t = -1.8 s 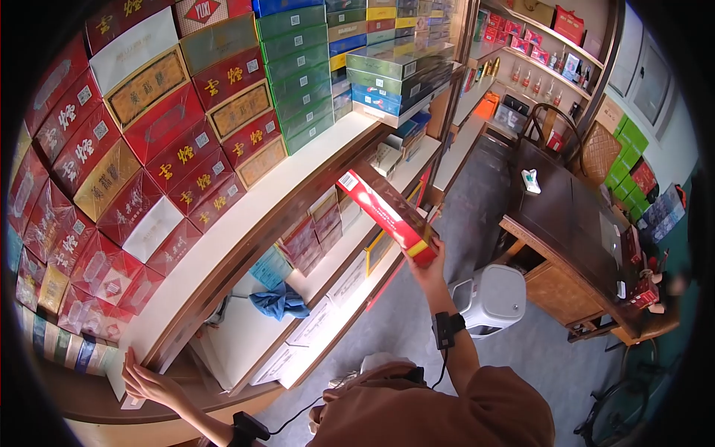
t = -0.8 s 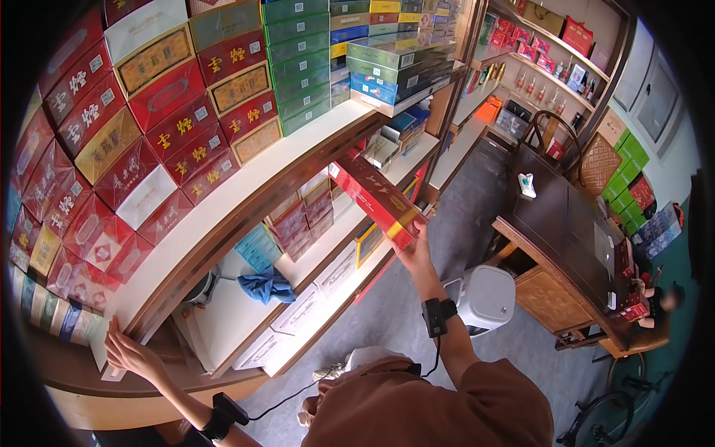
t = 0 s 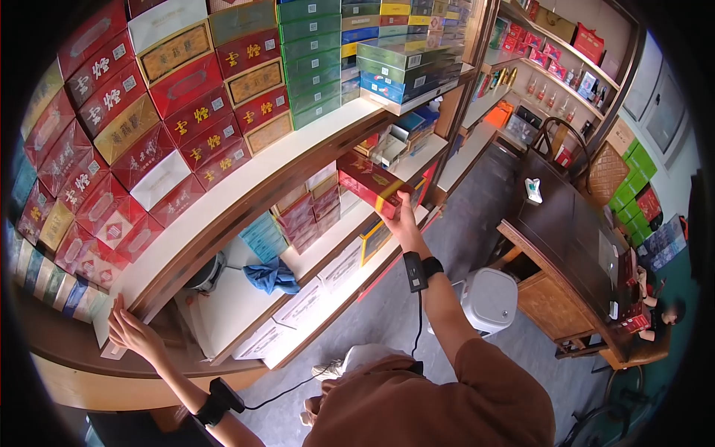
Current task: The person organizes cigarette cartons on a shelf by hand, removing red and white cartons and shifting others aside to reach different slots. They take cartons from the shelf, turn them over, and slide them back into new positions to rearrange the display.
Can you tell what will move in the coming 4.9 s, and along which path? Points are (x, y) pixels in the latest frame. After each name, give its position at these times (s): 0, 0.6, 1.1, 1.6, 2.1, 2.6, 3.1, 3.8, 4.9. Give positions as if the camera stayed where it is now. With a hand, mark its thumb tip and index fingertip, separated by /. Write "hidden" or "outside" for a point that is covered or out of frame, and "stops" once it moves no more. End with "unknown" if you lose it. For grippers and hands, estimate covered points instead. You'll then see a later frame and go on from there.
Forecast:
red carton with yellow stripe: (372, 184) (353, 172) (348, 166) stops
right hand: (402, 189)/(391, 186) (351, 184)/(349, 181) (398, 120)/(397, 123) (367, 132)/(368, 133) (404, 221)/(402, 221) (449, 254)/(446, 254) (435, 259)/(432, 258) (440, 260)/(437, 260) (423, 262)/(420, 262)

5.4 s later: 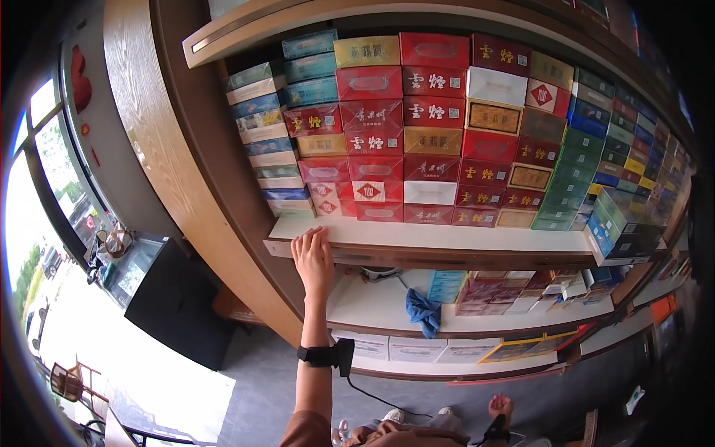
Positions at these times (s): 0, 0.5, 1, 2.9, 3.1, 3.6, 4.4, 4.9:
right hand: (504, 397)/(504, 395) (492, 410)/(492, 409) (493, 414)/(492, 413) unknown

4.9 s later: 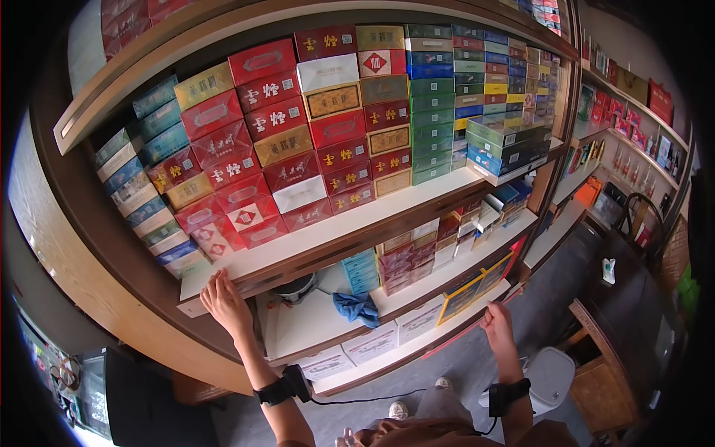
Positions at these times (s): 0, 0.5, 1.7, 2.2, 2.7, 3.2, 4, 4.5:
red Changbaishan carton: (242, 192) (242, 192) (242, 192) (247, 182) (244, 200) (232, 332) (351, 262) (426, 198)
stack of red cartons topped by a gold carton: (213, 120) (213, 120) (214, 120) (209, 103) (213, 115) (217, 126) (223, 147) (223, 147)
left hand: (226, 280)/(222, 271) (226, 279)/(223, 270) (227, 280)/(223, 270) (250, 213)/(229, 182) (246, 239)/(242, 212) (191, 431)/(187, 419) (317, 334)/(312, 312) (338, 282)/(334, 249)
right hand: (488, 305)/(494, 314) (315, 430)/(353, 430) (222, 192)/(198, 129) (219, 166)/(189, 111) unknown

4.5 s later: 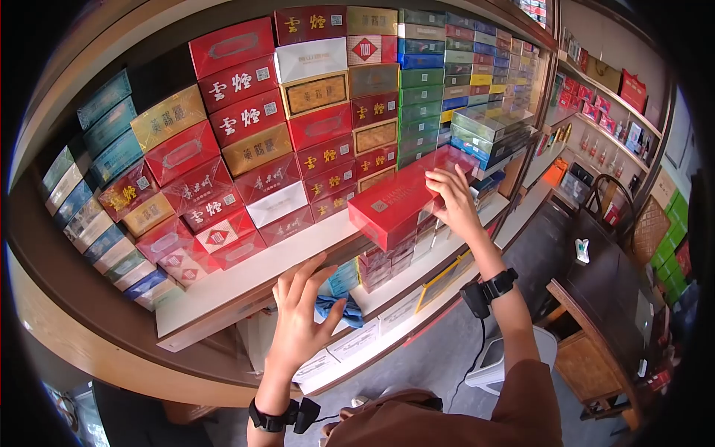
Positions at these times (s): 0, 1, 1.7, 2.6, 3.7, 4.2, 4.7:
red Changbaishan carton: (411, 196) (385, 221) stops
dark red YunYan carton: (331, 182) (331, 182) (332, 168) (333, 160) (399, 299) (288, 388) (248, 415)
stack of red, white and gold cartons: (316, 95) (316, 95) (312, 72) (311, 72) (310, 84) (317, 126) (304, 105)
left hand: (338, 305)/(331, 271) (317, 229)/(315, 201) (323, 192)/(321, 160) (327, 180)/(335, 161) outside outside outside
right hand: (431, 208)/(430, 184) (333, 178)/(318, 122) (299, 157)/(284, 78) (298, 153)/(282, 79) (330, 149)/(284, 94) (331, 180)/(296, 138) (216, 203)/(159, 191)

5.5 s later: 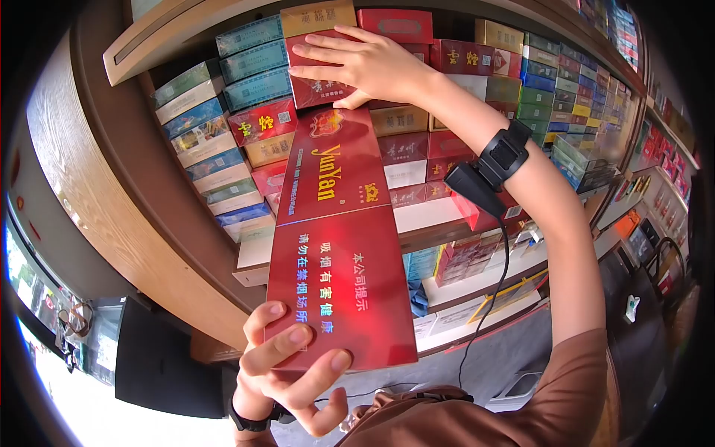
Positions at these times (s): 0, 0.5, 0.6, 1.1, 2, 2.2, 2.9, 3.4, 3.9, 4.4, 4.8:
red Changbaishan carton: (486, 210) (486, 210) (486, 210) (486, 210) (486, 210) (486, 210) (486, 210) (516, 197) (541, 242) (514, 248) (502, 230)
dark red YunYan carton: (338, 229) (337, 232) (332, 237) (358, 227) (353, 184) (354, 186) (335, 133) stops
stack of red cartons topped by a gold carton: (322, 56) (321, 58) (319, 57) (316, 56) (321, 67) (321, 72) (326, 70) stops
stack of red, white and gold cartons: (464, 89) (464, 89) (464, 89) (464, 89) (464, 89) (464, 89) (464, 89) (464, 89) (460, 108) (468, 94) (475, 82)
left hand: (333, 352)/(337, 395) (336, 376)/(334, 403) (336, 374)/(327, 403) (320, 326)/(338, 376) (371, 273)/(392, 255) (380, 257)/(390, 243) (361, 176)/(361, 142) (434, 191)/(445, 163) (480, 149)/(482, 115) unknown
right hand: (338, 103)/(293, 74) (338, 100)/(292, 71) (338, 101)/(292, 72) (339, 103)/(292, 74) (308, 45)/(322, 10) (312, 61)/(325, 14) (553, 196)/(568, 180) (516, 200)/(546, 211) (559, 248)/(546, 230) (546, 256)/(525, 230) (537, 235)/(513, 208)

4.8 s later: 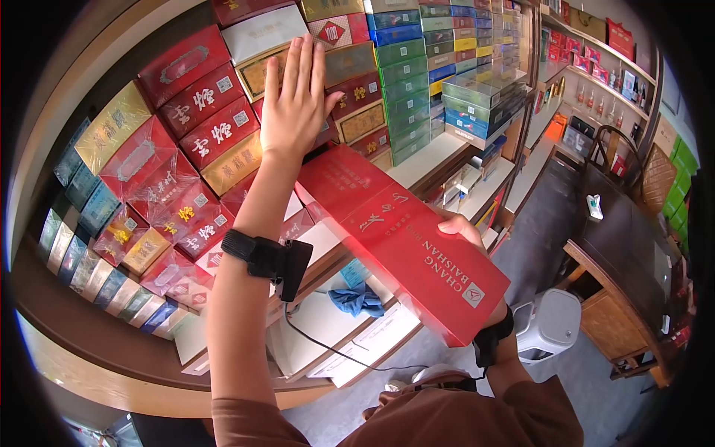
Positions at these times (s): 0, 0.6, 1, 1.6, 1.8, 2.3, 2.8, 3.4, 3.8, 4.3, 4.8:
red Changbaishan carton: (397, 240) (362, 212) (364, 214) (341, 192) (326, 184) (320, 188) (312, 192) stops
stack of red, white and gold cartons: (283, 85) (280, 54) (278, 71) (291, 90) (295, 88) (290, 78) (286, 91) stops
right hand: (447, 222)/(406, 201) (440, 210)/(397, 194) (427, 258)/(401, 203) (358, 203)/(387, 163) (332, 178)/(374, 128) (276, 156)/(298, 102) (308, 216)/(323, 165) (332, 249)/(326, 233) (334, 250)/(327, 235) (334, 250)/(327, 235) (162, 223)/(123, 164)

